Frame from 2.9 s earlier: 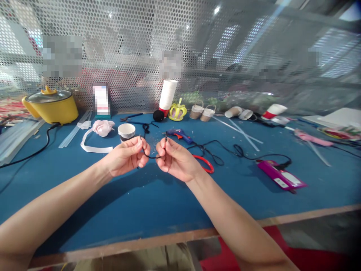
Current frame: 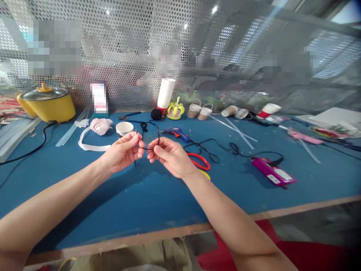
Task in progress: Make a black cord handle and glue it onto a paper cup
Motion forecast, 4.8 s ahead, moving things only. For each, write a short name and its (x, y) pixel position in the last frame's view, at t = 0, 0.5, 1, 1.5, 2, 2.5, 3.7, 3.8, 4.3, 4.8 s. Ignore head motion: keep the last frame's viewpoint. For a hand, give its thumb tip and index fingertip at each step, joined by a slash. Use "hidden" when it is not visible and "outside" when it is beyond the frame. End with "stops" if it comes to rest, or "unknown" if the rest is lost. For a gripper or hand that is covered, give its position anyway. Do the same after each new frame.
short black cord: (147, 149) (148, 152) (150, 156) (150, 158) (146, 158) (145, 160) (143, 147) (140, 152) (137, 157) (133, 153)
left hand: (140, 137)/(140, 139) (143, 139)/(141, 142) (144, 141)/(142, 142) (144, 142)/(142, 144) (142, 137)/(138, 147) (142, 136)/(138, 148) (143, 135)/(143, 145) (146, 139)/(143, 149) (146, 148)/(143, 154) (139, 139)/(139, 143)
right hand: (155, 148)/(152, 147) (155, 147)/(152, 151) (161, 141)/(158, 142) (161, 138)/(159, 142) (159, 140)/(157, 144) (160, 141)/(159, 147) (159, 140)/(157, 143) (161, 139)/(158, 137) (152, 147)/(146, 147) (148, 151)/(147, 145)

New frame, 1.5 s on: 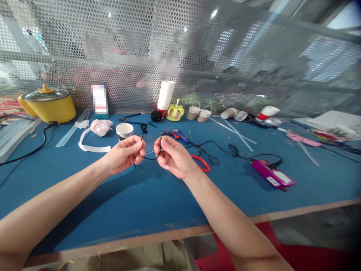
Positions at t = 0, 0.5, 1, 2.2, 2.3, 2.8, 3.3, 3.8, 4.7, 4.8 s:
short black cord: (150, 159) (146, 159) (145, 161) (143, 149) (140, 154) (137, 159) (133, 155) (135, 154) (135, 148) (136, 148)
left hand: (144, 143)/(142, 145) (142, 138)/(138, 148) (142, 138)/(138, 149) (143, 137)/(143, 146) (146, 140)/(143, 150) (146, 150)/(143, 155) (139, 140)/(139, 144) (140, 136)/(139, 142) (141, 136)/(142, 144) (142, 137)/(142, 145)
right hand: (161, 139)/(158, 144) (159, 141)/(156, 146) (159, 143)/(159, 149) (159, 142)/(157, 144) (161, 140)/(158, 139) (152, 148)/(146, 148) (148, 152)/(147, 146) (143, 158)/(141, 159) (144, 159)/(147, 153) (152, 147)/(153, 144)

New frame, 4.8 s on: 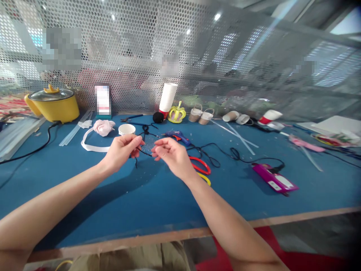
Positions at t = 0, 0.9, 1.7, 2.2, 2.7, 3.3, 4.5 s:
short black cord: (138, 148) (140, 158) (143, 149) (139, 147) (135, 141) stops
blue hot glue gun: (179, 136) (179, 136) (177, 135) (178, 130) (172, 146) stops
left hand: (144, 138)/(144, 146) (147, 147)/(142, 152) (145, 150)/(148, 153) (140, 148)/(141, 149) (135, 140)/(135, 144) stops
right hand: (153, 148)/(155, 145) (159, 143)/(159, 151) (180, 140)/(181, 136) (170, 138)/(167, 138) (164, 150)/(170, 154) stops

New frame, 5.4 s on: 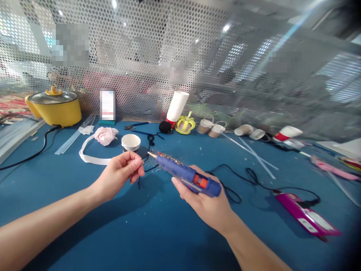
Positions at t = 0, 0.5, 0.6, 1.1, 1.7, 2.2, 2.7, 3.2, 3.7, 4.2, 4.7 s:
short black cord: (142, 167) (141, 167) (141, 167) (141, 167) (141, 175) (140, 177) (140, 177) (138, 165) stops
blue hot glue gun: (187, 174) (187, 175) (187, 175) (187, 174) (188, 173) (187, 166) (191, 162) (195, 164) (196, 165) (192, 166) (195, 165)
left hand: (144, 158)/(140, 165) (144, 158)/(139, 165) (143, 158)/(139, 165) (144, 158)/(139, 166) (144, 158)/(139, 166) (144, 159)/(139, 166) (143, 158)/(139, 165) (134, 156)/(131, 157) stops
right hand: (174, 181)/(181, 185) (174, 180)/(182, 186) (175, 181)/(182, 185) (175, 180)/(182, 184) (176, 178)/(180, 179) (176, 175)/(181, 186) (180, 172)/(182, 185) stops

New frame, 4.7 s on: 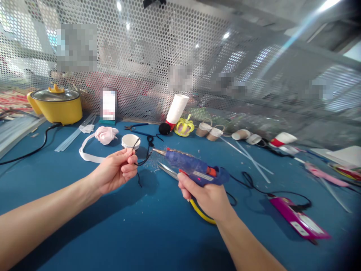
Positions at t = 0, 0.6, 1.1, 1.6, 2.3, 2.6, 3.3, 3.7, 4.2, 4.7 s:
short black cord: (137, 164) (137, 164) (138, 164) (138, 164) (138, 165) (136, 164) (135, 161) (130, 152) (121, 143) (124, 144)
blue hot glue gun: (193, 166) (193, 168) (193, 166) (193, 165) (193, 165) (193, 164) (191, 165) (189, 161) (195, 143) (183, 151)
left hand: (133, 153)/(130, 156) (134, 154)/(132, 155) (134, 153)/(132, 155) (134, 154)/(131, 155) (134, 153)/(134, 154) (132, 152)/(132, 154) (131, 148)/(130, 152) (128, 140)/(124, 146) (119, 130)/(116, 135) (124, 130)/(121, 134)
right hand: (178, 172)/(182, 189) (177, 173)/(181, 189) (178, 171)/(181, 189) (178, 172)/(182, 189) (177, 170)/(180, 187) (177, 170)/(180, 185) (177, 172)/(180, 188) (177, 170)/(177, 183) (189, 144)/(190, 153) (179, 150)/(189, 155)

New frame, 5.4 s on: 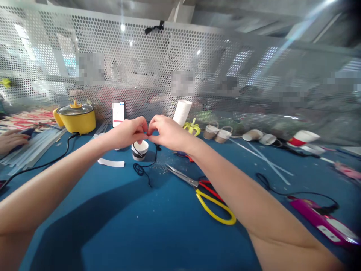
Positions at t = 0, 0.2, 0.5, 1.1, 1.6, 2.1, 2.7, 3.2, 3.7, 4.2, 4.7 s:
short black cord: (137, 149) (140, 139) (141, 132) (140, 137) (140, 137) (140, 138) (140, 137) (140, 138) (141, 138) (152, 146) (158, 163)
white paper cup with black band: (140, 151) (140, 151) (140, 151) (140, 151) (140, 151) (140, 151) (140, 151) (140, 151) (140, 150) (151, 157) (158, 176)
left hand: (146, 137)/(146, 133) (147, 134)/(146, 130) (138, 134)/(135, 135) (137, 137)/(134, 139) (136, 139)/(134, 141) (134, 139)/(134, 140) (135, 140)/(135, 141) (136, 140)/(136, 142) (141, 156)/(140, 138) (153, 164)/(151, 147) (162, 194)/(156, 167)
right hand: (150, 136)/(149, 138) (150, 135)/(148, 136) (149, 134)/(148, 134) (147, 138)/(146, 139) (146, 140)/(145, 141) (146, 141)/(145, 141) (147, 141)/(146, 143) (147, 142)/(147, 144) (149, 143)/(149, 145) (163, 152)/(163, 155) (169, 168)/(168, 170)

